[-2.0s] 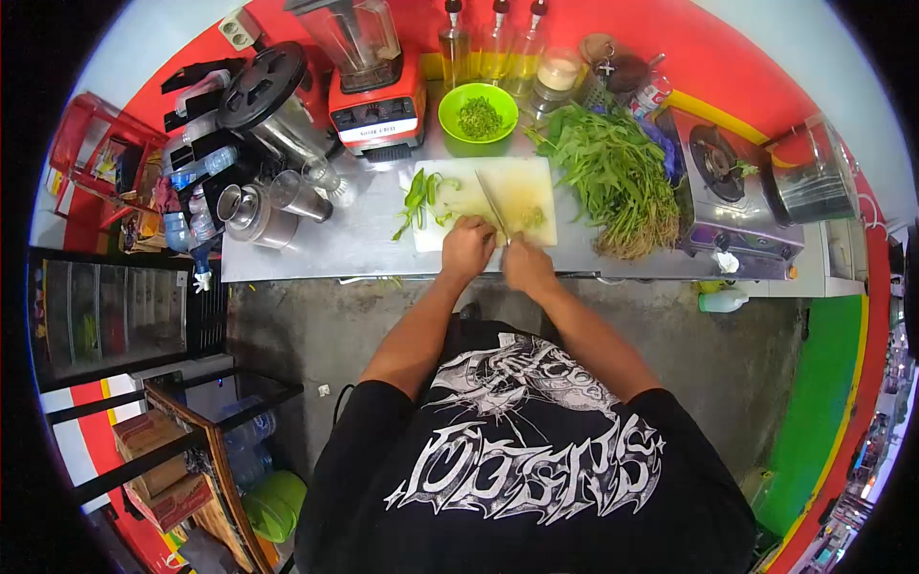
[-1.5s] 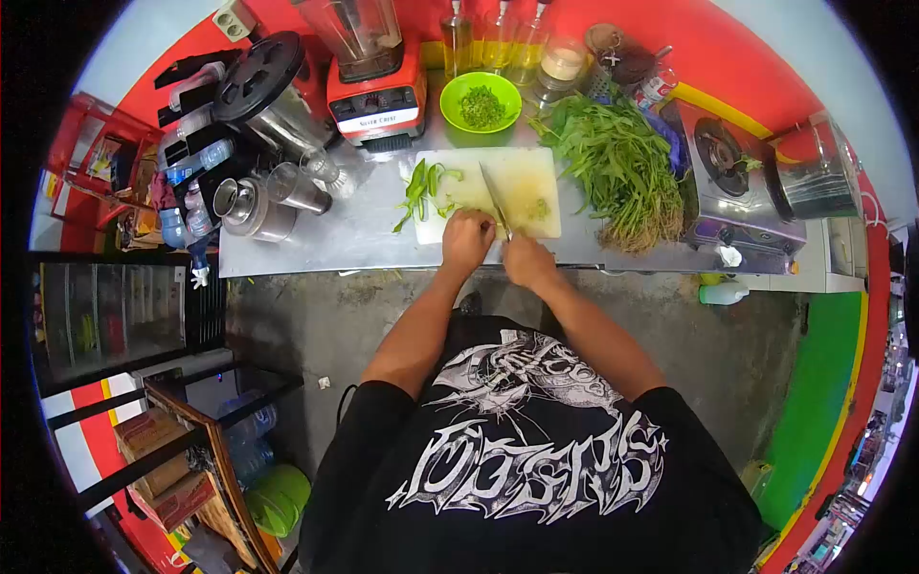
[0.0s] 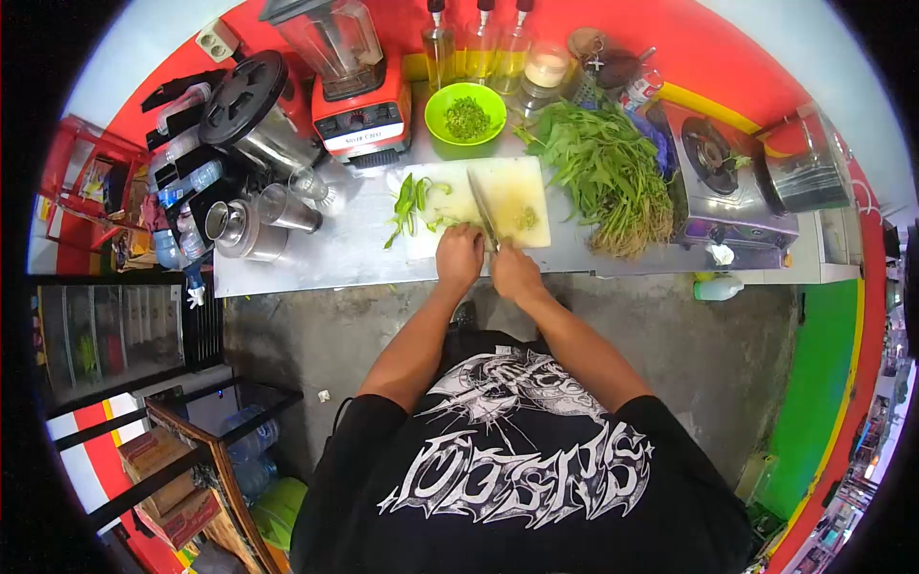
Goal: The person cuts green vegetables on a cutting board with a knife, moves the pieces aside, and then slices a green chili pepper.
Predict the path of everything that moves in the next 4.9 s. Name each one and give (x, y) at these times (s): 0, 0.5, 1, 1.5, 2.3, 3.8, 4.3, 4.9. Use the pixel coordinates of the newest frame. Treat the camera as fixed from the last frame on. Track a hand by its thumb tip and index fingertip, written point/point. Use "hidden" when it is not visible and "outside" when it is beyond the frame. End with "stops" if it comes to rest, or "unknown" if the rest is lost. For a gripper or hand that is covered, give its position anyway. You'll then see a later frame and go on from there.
kitchen knife with black handle: (484, 214) (521, 209) (498, 215) (494, 215) (489, 213) (508, 212) (479, 213) (479, 213)
left hand: (479, 234)/(479, 230) (496, 229)/(497, 223) (483, 237)/(482, 231) (484, 238)/(486, 228) (484, 237)/(484, 226) stops
right hand: (495, 254)/(508, 246) (528, 250)/(541, 243) (508, 258)/(521, 252) (513, 265)/(518, 252) (502, 257)/(508, 251) (511, 249)/(523, 246) (492, 257)/(505, 251) (494, 254)/(505, 248)

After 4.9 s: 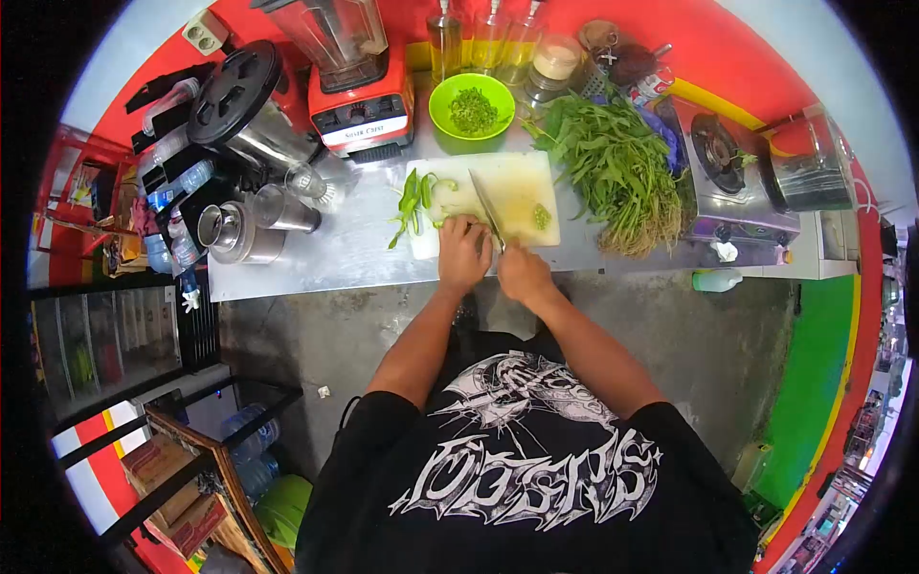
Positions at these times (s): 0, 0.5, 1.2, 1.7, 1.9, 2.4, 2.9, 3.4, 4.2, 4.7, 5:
kitchen knife with black handle: (488, 211) (488, 216) (484, 222) (511, 222) (527, 213) (531, 213) (505, 213) (504, 212) (499, 207) stops
green chili pepper: (474, 221) (474, 222) (471, 226) (486, 223) (486, 220) (493, 231) stops
left hand: (488, 232)/(486, 226) (488, 232)/(485, 225) (447, 222)/(450, 211) (479, 224)/(482, 210) (480, 221)/(479, 216) (492, 234)/(488, 228) (489, 232)/(496, 224) (489, 233)/(494, 226) stops
right hand: (504, 254)/(514, 247) (505, 260)/(515, 254) (502, 259)/(511, 249) (525, 257)/(535, 247) (535, 253)/(545, 244) (540, 252)/(551, 243) (521, 255)/(530, 247) (524, 258)/(526, 248) (519, 256)/(522, 248) stops

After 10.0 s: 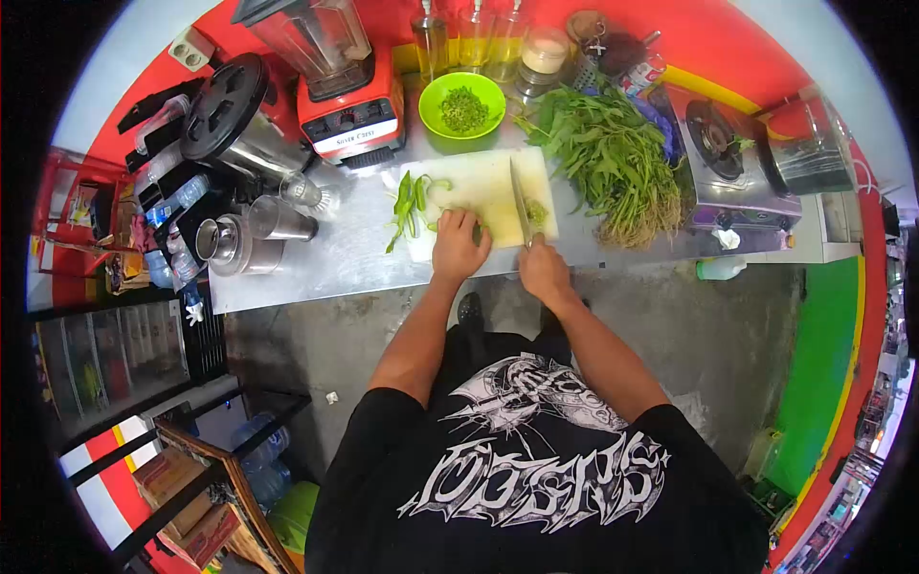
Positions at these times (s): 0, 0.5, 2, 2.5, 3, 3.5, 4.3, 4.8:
kitchen knife with black handle: (521, 205) (484, 211) (480, 212) (478, 216) (472, 206) (475, 214) stops
left hand: (485, 227)/(478, 220) (481, 228)/(479, 223) (476, 234)/(479, 228) (475, 232)/(474, 229) (473, 235)/(473, 229) (471, 234)/(470, 228) stops
right hand: (523, 247)/(537, 244) (494, 253)/(508, 245) (498, 264)/(504, 254) (498, 263)/(506, 251) (497, 255)/(499, 250) (496, 255)/(502, 247) (485, 255)/(499, 247) (482, 264)/(494, 257)

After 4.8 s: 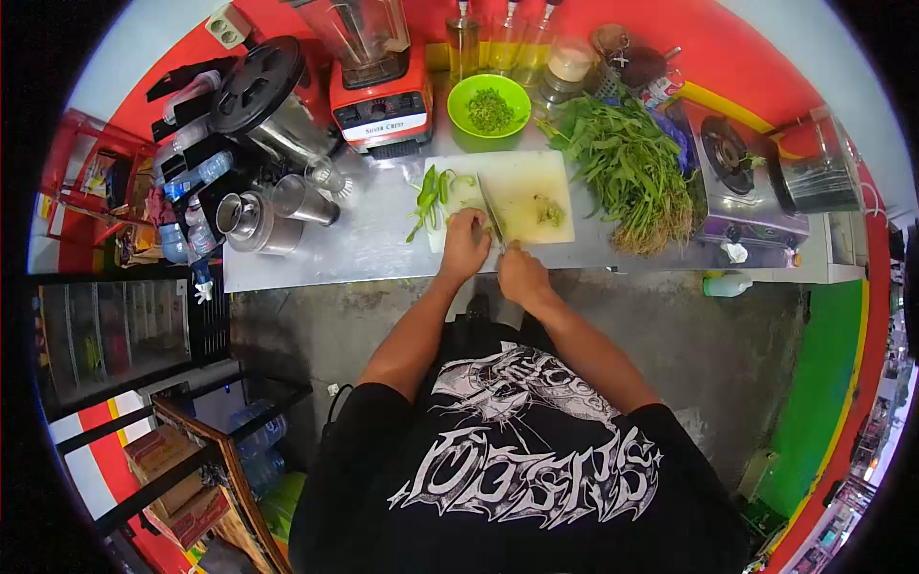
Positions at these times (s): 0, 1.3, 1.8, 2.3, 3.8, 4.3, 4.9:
kitchen knife with black handle: (492, 214) (494, 214) (520, 241) (549, 223) (551, 222) (550, 222) (557, 229)
left hand: (485, 228)/(482, 215) (480, 218)/(477, 210) (443, 201)/(448, 180) (438, 199)/(438, 184) (505, 240)/(508, 236) (521, 251)/(520, 247) (537, 246)/(535, 242)
right hand: (500, 259)/(512, 253) (505, 248)/(517, 241) (550, 267)/(558, 263) (567, 253)/(574, 252) (570, 255)/(574, 255) (569, 255)/(573, 256) (574, 263)/(578, 265)

